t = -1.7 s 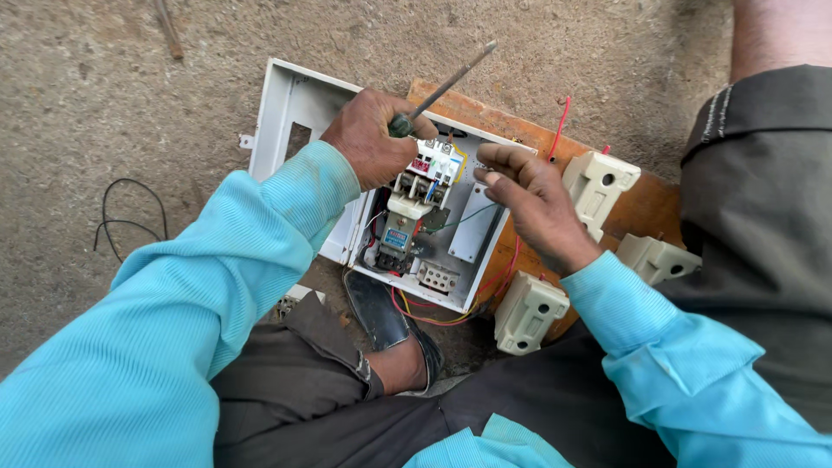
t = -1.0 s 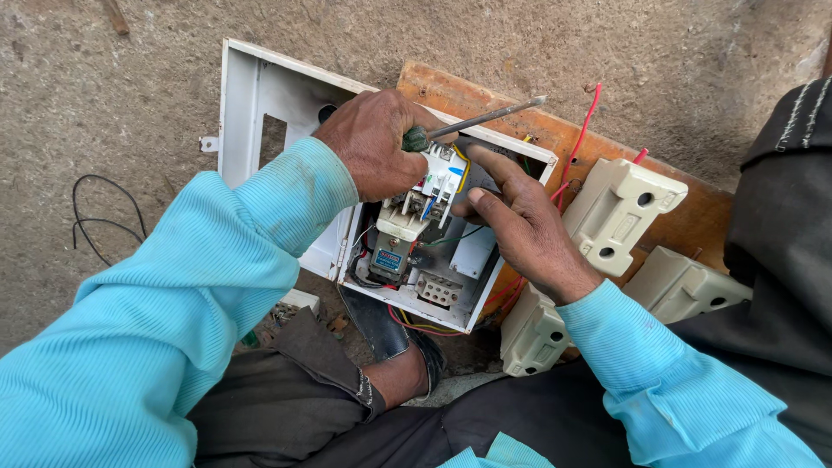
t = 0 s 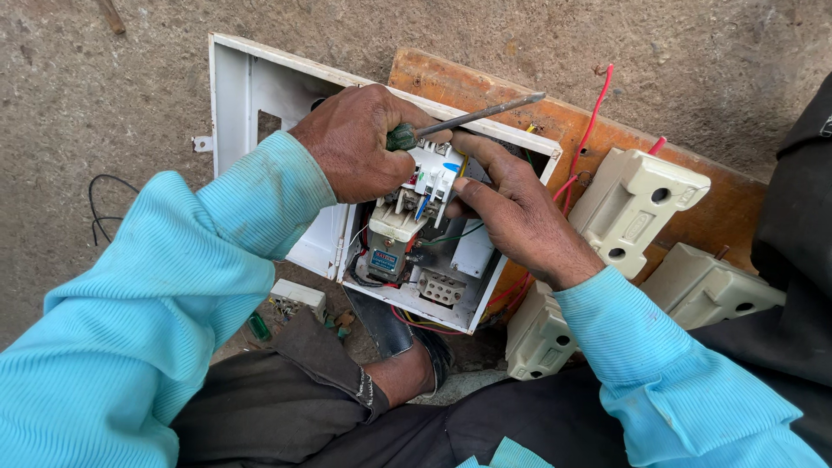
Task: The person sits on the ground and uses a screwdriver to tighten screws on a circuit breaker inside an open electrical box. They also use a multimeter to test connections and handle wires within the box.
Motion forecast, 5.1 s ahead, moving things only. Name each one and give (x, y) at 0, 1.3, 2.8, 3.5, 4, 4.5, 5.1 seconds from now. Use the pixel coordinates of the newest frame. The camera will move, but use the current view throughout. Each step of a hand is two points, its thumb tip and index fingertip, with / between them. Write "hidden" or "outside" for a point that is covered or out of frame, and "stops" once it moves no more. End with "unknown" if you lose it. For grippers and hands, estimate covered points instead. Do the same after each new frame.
left hand: (418, 165)/(436, 130) (410, 167)/(419, 139) (410, 157)/(421, 128) (409, 150)/(418, 117) (410, 151)/(421, 118) (405, 150)/(416, 133) (406, 152)/(417, 135)
right hand: (460, 182)/(449, 142) (454, 182)/(444, 143) (440, 177)/(436, 129) stops

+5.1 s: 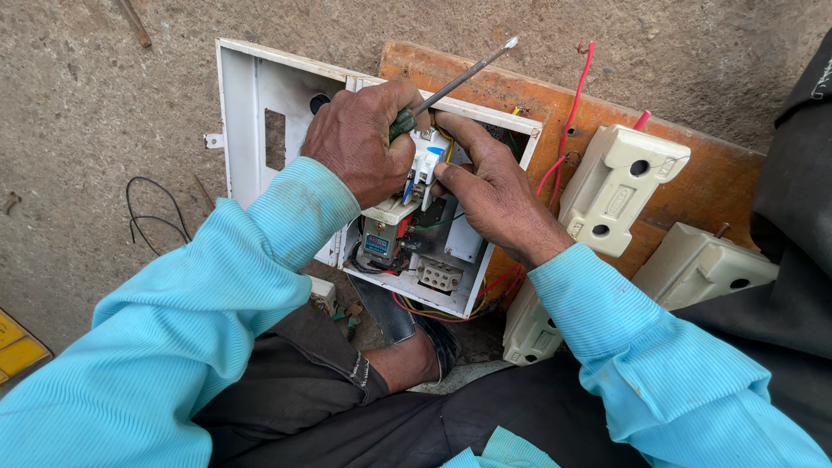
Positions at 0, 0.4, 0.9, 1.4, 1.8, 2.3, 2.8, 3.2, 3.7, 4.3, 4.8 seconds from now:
green-handled screwdriver: (421, 108) (421, 106) (422, 107) (396, 102) (331, 175) (324, 144) (348, 232) (271, 416) (306, 466) (348, 73) (398, 33)
left hand: (403, 143)/(414, 126) (404, 140)/(415, 130) (403, 138)/(414, 130) (401, 123)/(387, 126) (334, 196)/(311, 176) (318, 157)/(311, 133) (324, 246)/(313, 205) outside/(366, 454) outside (349, 67)/(349, 68) (436, 86)/(433, 69)
right hand: (436, 166)/(433, 117) (437, 165)/(432, 119) (437, 164)/(433, 120) (433, 162)/(432, 115) (432, 163)/(431, 122) (435, 168)/(438, 127) (454, 228)/(442, 188) (440, 374)/(417, 351) outside/(409, 444) (508, 214)/(513, 184) (488, 157)/(498, 126)

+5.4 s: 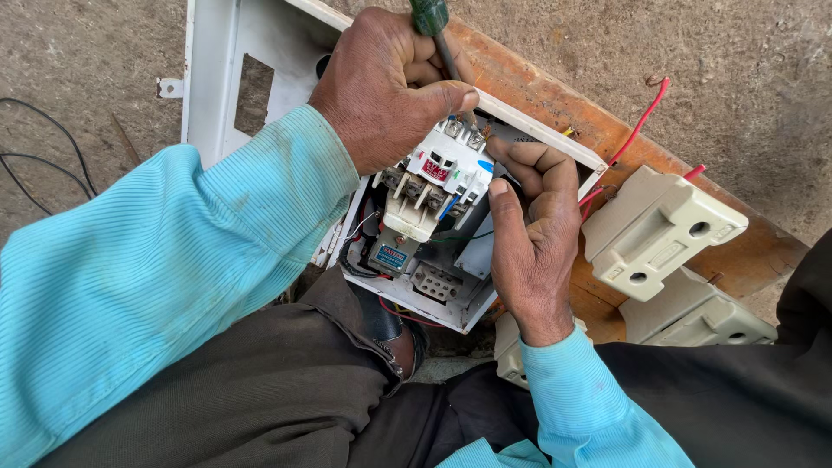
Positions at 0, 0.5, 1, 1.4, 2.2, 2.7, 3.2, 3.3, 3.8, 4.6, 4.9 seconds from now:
green-handled screwdriver: (434, 31) (431, 36) (439, 35) (435, 25) (442, 30) (457, 24) (465, 26) (463, 25) (463, 26) (466, 33) (465, 33)
left hand: (470, 95)/(462, 85) (468, 97)/(460, 89) (473, 94)/(465, 89) (471, 89)/(468, 76) (470, 92)/(460, 93) (483, 88)/(475, 83) (490, 85)/(481, 77) (484, 87)/(474, 87) (486, 88)/(479, 75) (488, 84)/(471, 85) (491, 86)/(477, 71)
right hand: (500, 187)/(515, 151) (498, 187)/(511, 151) (497, 187)/(512, 150) (497, 188)/(511, 147) (503, 183)/(510, 143) (544, 155)/(516, 125) (541, 161)/(510, 124) (540, 161)/(509, 124) (542, 165)/(506, 124) (514, 125)/(510, 114) (519, 120)/(512, 112)

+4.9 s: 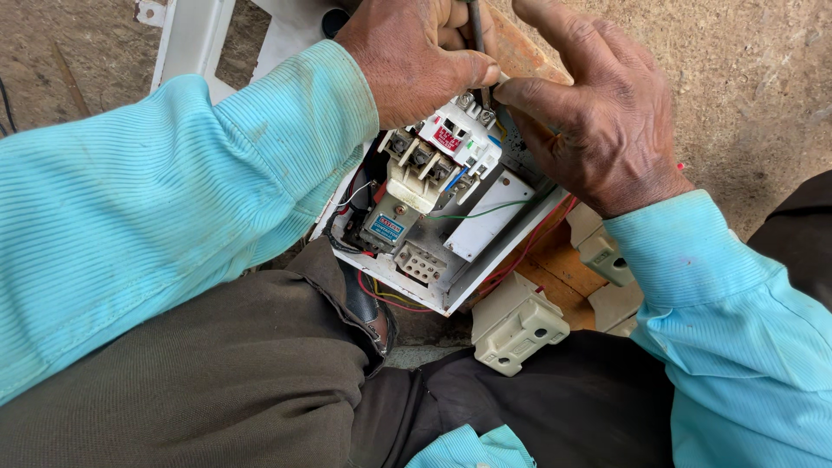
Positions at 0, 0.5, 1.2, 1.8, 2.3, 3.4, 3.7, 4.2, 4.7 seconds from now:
green-handled screwdriver: (474, 13) (471, 18) (460, 23) (462, 24) (462, 24) (465, 27) (466, 27) (468, 28) (455, 24)
left hand: (495, 69)/(479, 54) (491, 69)/(478, 57) (480, 74)/(463, 65) (488, 73)/(475, 60) (486, 70)/(473, 52) (489, 59)/(477, 45) (490, 67)/(478, 56) stops
right hand: (517, 107)/(513, 97) (513, 110)/(523, 66) (495, 106)/(506, 60) (503, 102)/(510, 102) (497, 115)/(504, 109) (506, 118)/(506, 116) (506, 117)/(504, 113) (505, 118)/(503, 110) (497, 114)/(496, 105)

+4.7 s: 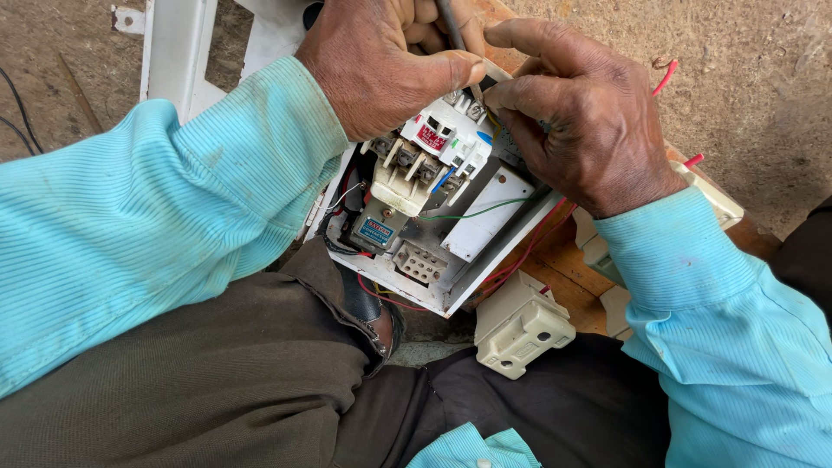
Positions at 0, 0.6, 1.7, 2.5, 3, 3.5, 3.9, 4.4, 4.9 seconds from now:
green-handled screwdriver: (445, 10) (424, 33) (422, 15) (415, 21) (433, 62) (436, 82) (441, 61) (437, 57) (437, 52)
left hand: (473, 65)/(467, 49) (479, 89)/(466, 79) (469, 71)/(466, 65) (469, 69)/(462, 52) (487, 87)/(478, 67) (488, 91)/(485, 80) (479, 82)/(479, 84) (480, 90)/(478, 75) (479, 88)/(476, 73)
right hand: (495, 105)/(494, 96) (491, 106)/(492, 97) (491, 110)/(492, 102) (501, 141)/(485, 107) (504, 137)/(488, 109) (507, 141)/(486, 110) (510, 141)/(493, 115) (511, 140)/(513, 108) (503, 140)/(515, 109)

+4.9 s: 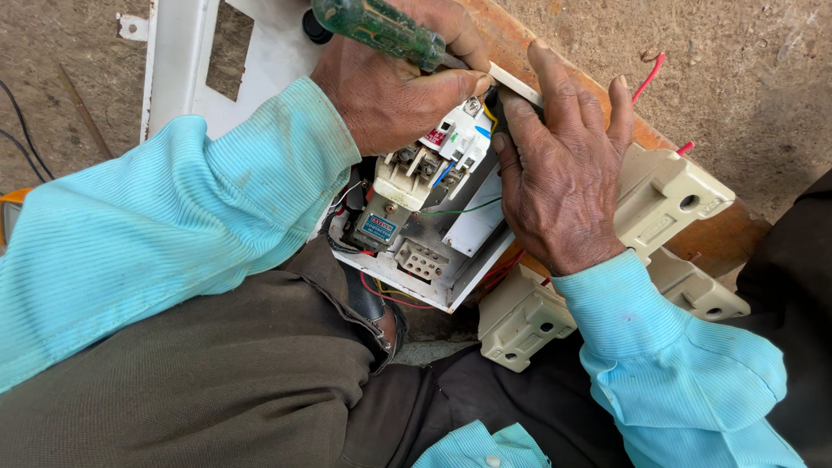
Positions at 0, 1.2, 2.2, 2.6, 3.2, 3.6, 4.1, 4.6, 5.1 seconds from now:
green-handled screwdriver: (433, 52) (404, 38) (442, 49) (457, 77) (501, 100) (442, 48) (447, 66) (437, 75) (444, 72)
left hand: (475, 86)/(472, 72) (457, 85)/(447, 76) (468, 87)/(458, 76) (474, 97)/(460, 91) (486, 104)/(507, 91) (460, 80)/(449, 70) (465, 84)/(451, 72) (463, 92)/(447, 92) (461, 87)/(443, 87)
right hand: (499, 137)/(510, 107) (483, 137)/(487, 110) (486, 139)/(488, 108) (483, 136)/(487, 108) (484, 132)/(478, 99) (483, 128)/(484, 102) stops

